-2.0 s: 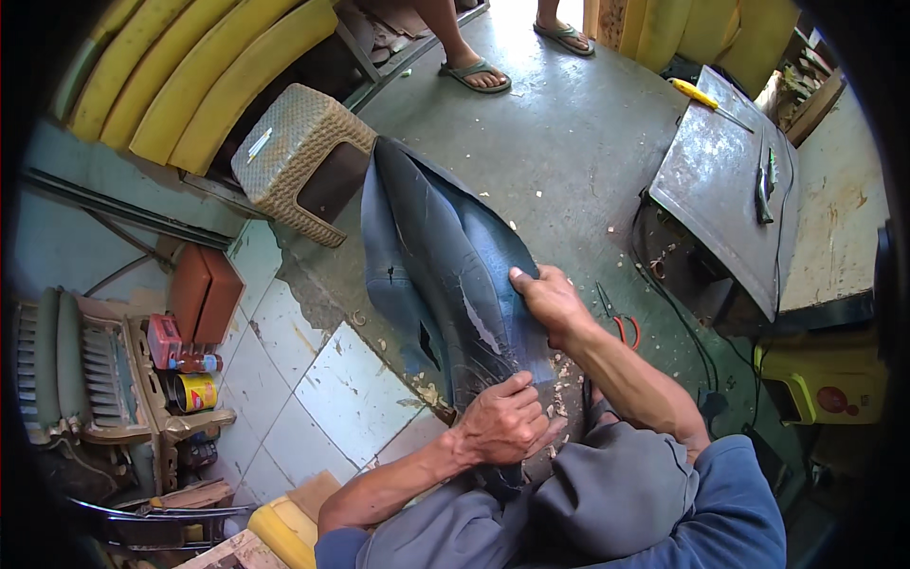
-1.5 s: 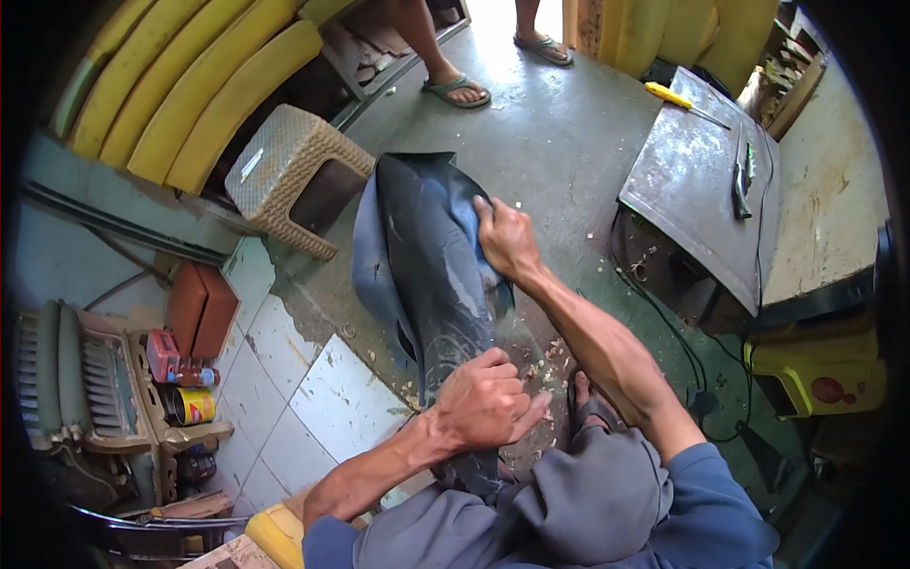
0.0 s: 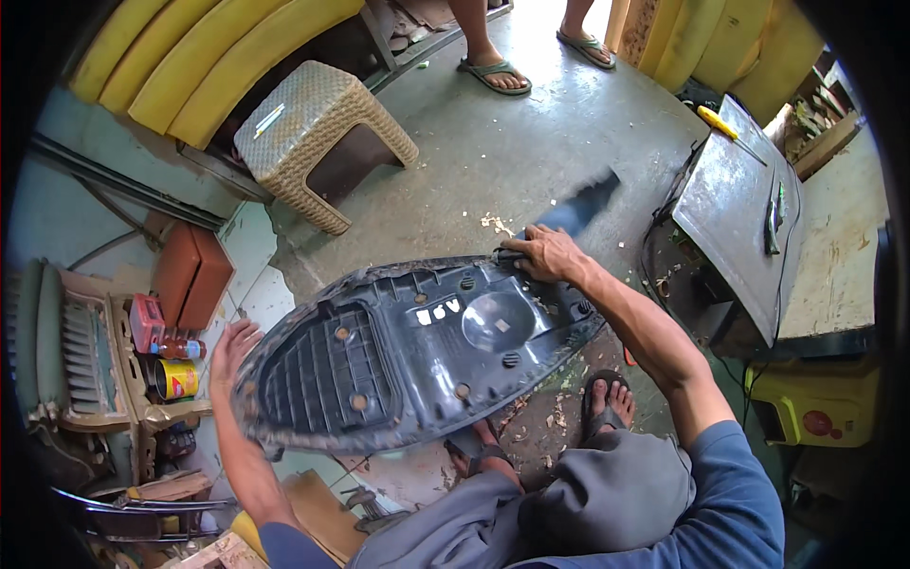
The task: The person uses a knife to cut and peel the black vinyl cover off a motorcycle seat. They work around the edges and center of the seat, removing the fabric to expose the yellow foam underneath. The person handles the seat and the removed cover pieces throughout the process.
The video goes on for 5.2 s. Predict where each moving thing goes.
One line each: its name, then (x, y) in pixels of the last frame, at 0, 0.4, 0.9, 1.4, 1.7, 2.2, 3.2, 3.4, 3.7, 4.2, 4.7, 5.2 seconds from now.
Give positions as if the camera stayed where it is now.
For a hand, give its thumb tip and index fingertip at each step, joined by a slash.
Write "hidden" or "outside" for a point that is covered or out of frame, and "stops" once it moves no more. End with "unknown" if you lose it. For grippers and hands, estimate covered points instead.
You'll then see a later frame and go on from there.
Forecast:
black motorcycle seat: (419, 349) (431, 358) (433, 375) (385, 369) (350, 357) (371, 358) (415, 379) (409, 384) (409, 404) (401, 384) (401, 357) (392, 352)
leaf-shaped blue vinyl piece: (576, 208) (587, 261) (533, 243) (596, 325) (668, 429) (740, 133) (617, 182) stops
orange-handled scissors: (627, 356) (627, 356) (627, 356) (627, 356) (627, 356) (627, 356) (627, 356) (627, 356) (627, 356) (627, 356) (625, 324) (603, 342)
left hand: (231, 324)/(253, 326) (464, 284)/(456, 276) (467, 298)/(463, 312) (393, 283)/(387, 299) (324, 272)/(323, 293) (432, 337)/(421, 323) (465, 374)/(448, 379) (458, 388)/(435, 391) (467, 393)/(437, 418) (489, 345)/(471, 368) (415, 388)/(400, 376) (326, 420)/(331, 413)
right hand: (521, 268)/(511, 241) (496, 293)/(491, 274) (502, 334)/(489, 316) (503, 360)/(522, 353) (672, 402)/(682, 404) (780, 86)/(806, 86) (517, 273)/(464, 294) (495, 274)/(456, 302) (470, 302)/(472, 326) (566, 314)/(566, 307) (626, 336)/(632, 321) (558, 356)/(556, 322)

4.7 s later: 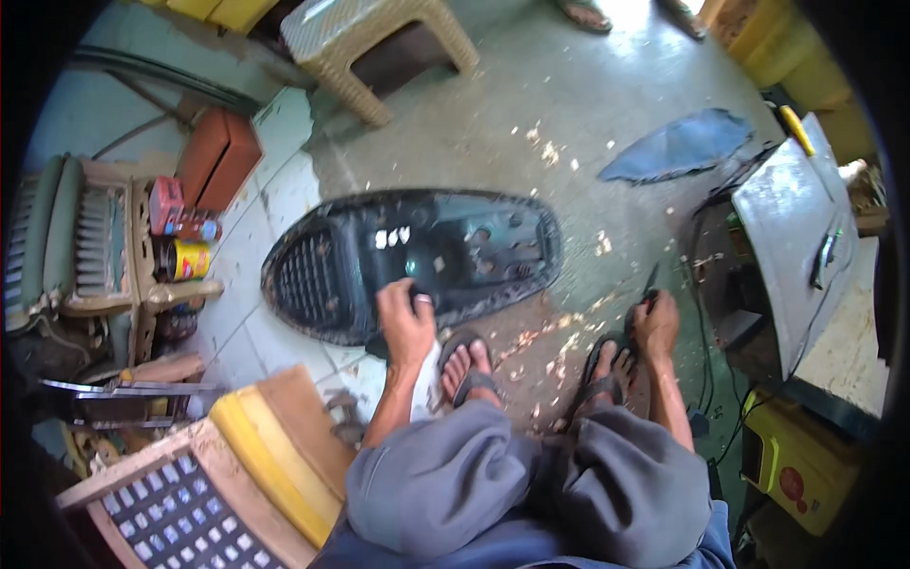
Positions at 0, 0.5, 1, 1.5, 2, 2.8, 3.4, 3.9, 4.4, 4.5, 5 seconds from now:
black motorcycle seat: (412, 262) (405, 257) (379, 220) (464, 223) (493, 250) (509, 245) (504, 241) (518, 248) (515, 246) (512, 245) (505, 234)
large torn black and blue vinyl cover piece: hidden (393, 348) (366, 285) hidden hidden (395, 273) (392, 278) (424, 311) (436, 309) (435, 313) (454, 319)
orange-handled scissors: (650, 292) (645, 312) stops
left hand: (419, 298)/(407, 283) (322, 316)/(330, 310) (296, 289)/(308, 264) (299, 216)/(308, 216) (336, 234)/(353, 230) (366, 242)/(368, 240) (448, 357)/(433, 366) (393, 268)/(409, 266) (405, 252)/(414, 260) (405, 252)/(407, 261) (391, 218)/(381, 229)
right hand: (647, 304)/(657, 291) (575, 302)/(582, 264) (485, 251)/(488, 232) (626, 296)/(634, 283) (600, 316)/(604, 306) (396, 234)/(389, 203) (401, 219)/(398, 189) (391, 274)/(411, 259) (393, 260)/(403, 265) (394, 263)/(402, 270) (436, 274)/(447, 291)

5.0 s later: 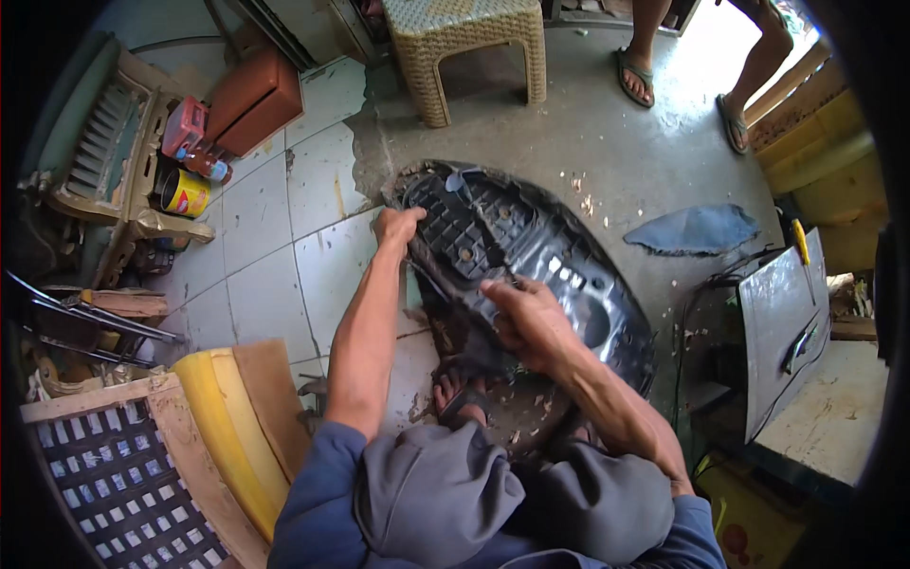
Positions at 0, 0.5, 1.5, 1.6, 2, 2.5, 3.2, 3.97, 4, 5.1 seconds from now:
black motorcycle seat: (523, 267) (521, 250) (502, 251) (499, 245) (483, 246) (479, 246) (460, 229) (475, 244) (470, 243) (457, 254)
large torn black and blue vinyl cover piece: (476, 334) (502, 326) (510, 409) (500, 398) (473, 392) (468, 390) (559, 418) (566, 428) (566, 428) (577, 398)
left hand: (421, 219)/(405, 227) (398, 201)/(387, 206) (440, 264)/(441, 267) (431, 249)/(437, 252) (429, 246)/(418, 255) (425, 244)/(412, 255) (386, 212)/(373, 215) (395, 236)/(387, 236) (393, 235)/(387, 236) (514, 255)/(505, 234)
right hand: (484, 287)/(490, 306) (613, 331)/(610, 368) (540, 354)/(567, 336) (516, 356)/(538, 336) (504, 355)/(511, 339) (491, 354)/(502, 352) (620, 458)/(626, 461) (576, 332)/(567, 322) (566, 331)/(558, 317) (562, 313)/(559, 302)

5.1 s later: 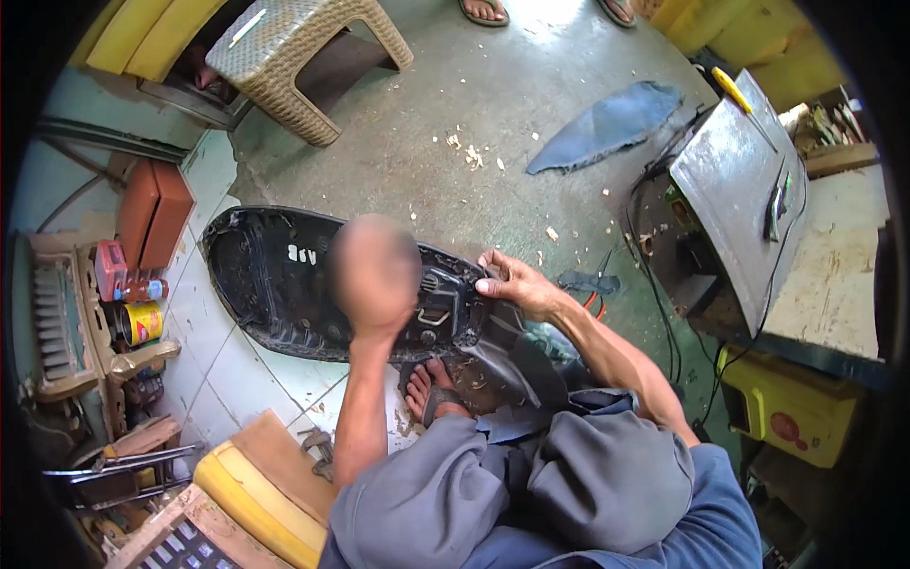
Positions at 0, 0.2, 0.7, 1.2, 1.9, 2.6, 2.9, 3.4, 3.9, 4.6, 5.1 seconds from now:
black motorcycle seat: (338, 284) (345, 278) (349, 255) (350, 253) (340, 261) (363, 282) (374, 274) (350, 240) (383, 121) (426, 246) (426, 245)
large torn black and blue vinyl cover piece: (523, 370) (523, 368) (534, 369) (533, 368) (337, 350) stops
orange-handled scissors: (597, 293) (597, 293) (597, 293) (597, 293) (596, 289) (620, 283) (617, 259) (577, 262) (607, 269) (607, 310) (607, 310)
left hand: (399, 254)/(382, 238) (456, 221)/(441, 234) (452, 208)/(438, 218) (491, 366)/(474, 267) (313, 326)/(318, 324) (324, 323)/(328, 308) (341, 326)/(324, 302) (328, 334)/(301, 295) (301, 294)/(287, 230) (425, 279)/(418, 265) (510, 240)/(492, 239)
right hand: (479, 284)/(478, 271) (480, 277)/(493, 262) (488, 295)/(493, 263) (487, 298)/(493, 297) (593, 305)/(609, 301) (610, 283)/(617, 282) (610, 261)/(608, 245) (580, 268)/(582, 253) (601, 285)/(611, 267) (764, 219)/(781, 213) (758, 224)/(776, 212)

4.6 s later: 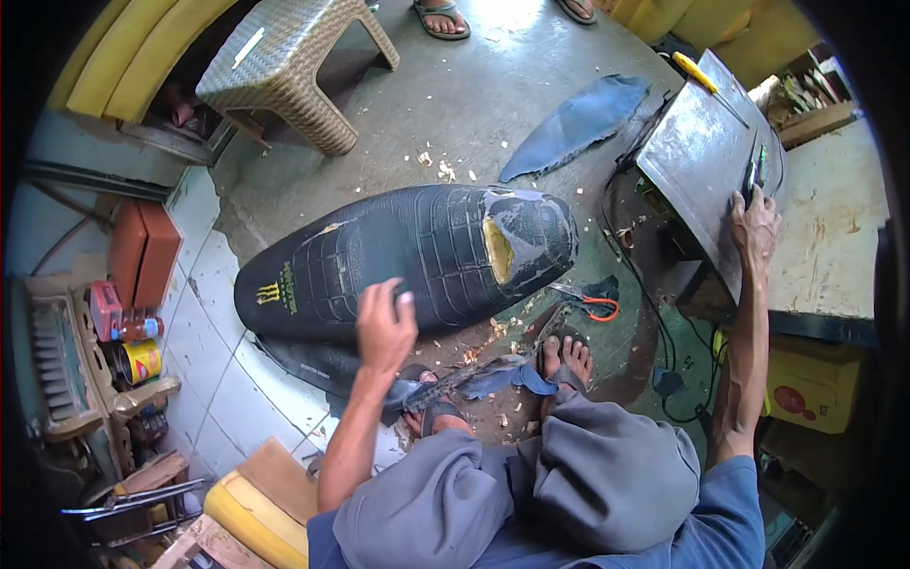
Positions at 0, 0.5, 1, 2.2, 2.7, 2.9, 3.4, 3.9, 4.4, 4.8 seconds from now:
black motorcycle seat: (405, 263) (406, 263) (411, 259) (403, 270) (402, 270) (401, 270) (397, 274) (391, 277) (386, 279) (388, 294)
long knife with black handle: (751, 174) (745, 175) (508, 239) (484, 247) (522, 214) (511, 214) (472, 246) (470, 248) (453, 232) (484, 220)
left hand: (409, 296)/(401, 283) (489, 249)/(471, 250) (481, 247)/(469, 254) (467, 266)/(461, 276) (489, 242)/(460, 238) (483, 232)/(450, 244) (461, 258)/(465, 273) (458, 259)/(465, 278) (458, 263)/(461, 284) (473, 286)/(456, 288)
right hand: (742, 196)/(759, 187) (735, 202)/(752, 187) (531, 296)/(539, 298) (498, 290)/(506, 301) (542, 265)/(540, 275) (536, 263)/(534, 275) (505, 288)/(502, 260) (502, 284)/(495, 259) (483, 264)/(477, 242) (519, 238)/(523, 232)

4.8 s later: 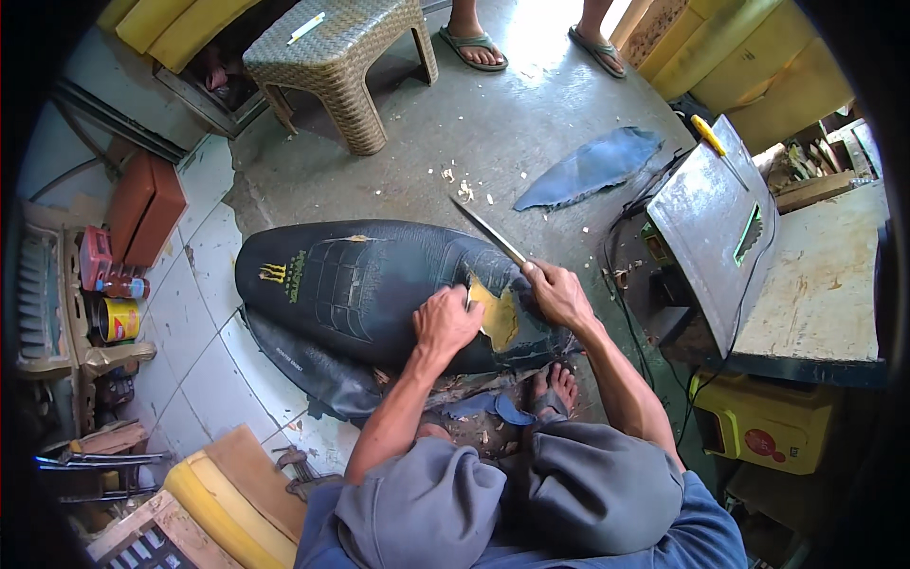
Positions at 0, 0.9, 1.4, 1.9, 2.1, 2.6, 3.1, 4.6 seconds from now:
black motorcycle seat: (398, 296) (390, 311) (400, 314) (398, 315) (401, 315) (398, 312) (396, 300) (442, 287)
long knife with black handle: (498, 242) (503, 359) (487, 338) (500, 296) (482, 268) (543, 263) stops
left hand: (476, 303)/(458, 303) (438, 345)/(432, 342) (461, 365)/(457, 360) (451, 370)/(447, 366) (435, 369)/(433, 368) (419, 336)/(420, 317) (423, 314)/(423, 333) (490, 265)/(451, 249)
right hand: (528, 264)/(530, 259) (544, 393)/(549, 366) (500, 350)/(500, 327) (532, 308)/(533, 290) (525, 286)/(525, 265) (508, 290)/(521, 258) (440, 285)/(453, 245) (481, 230)/(489, 226)

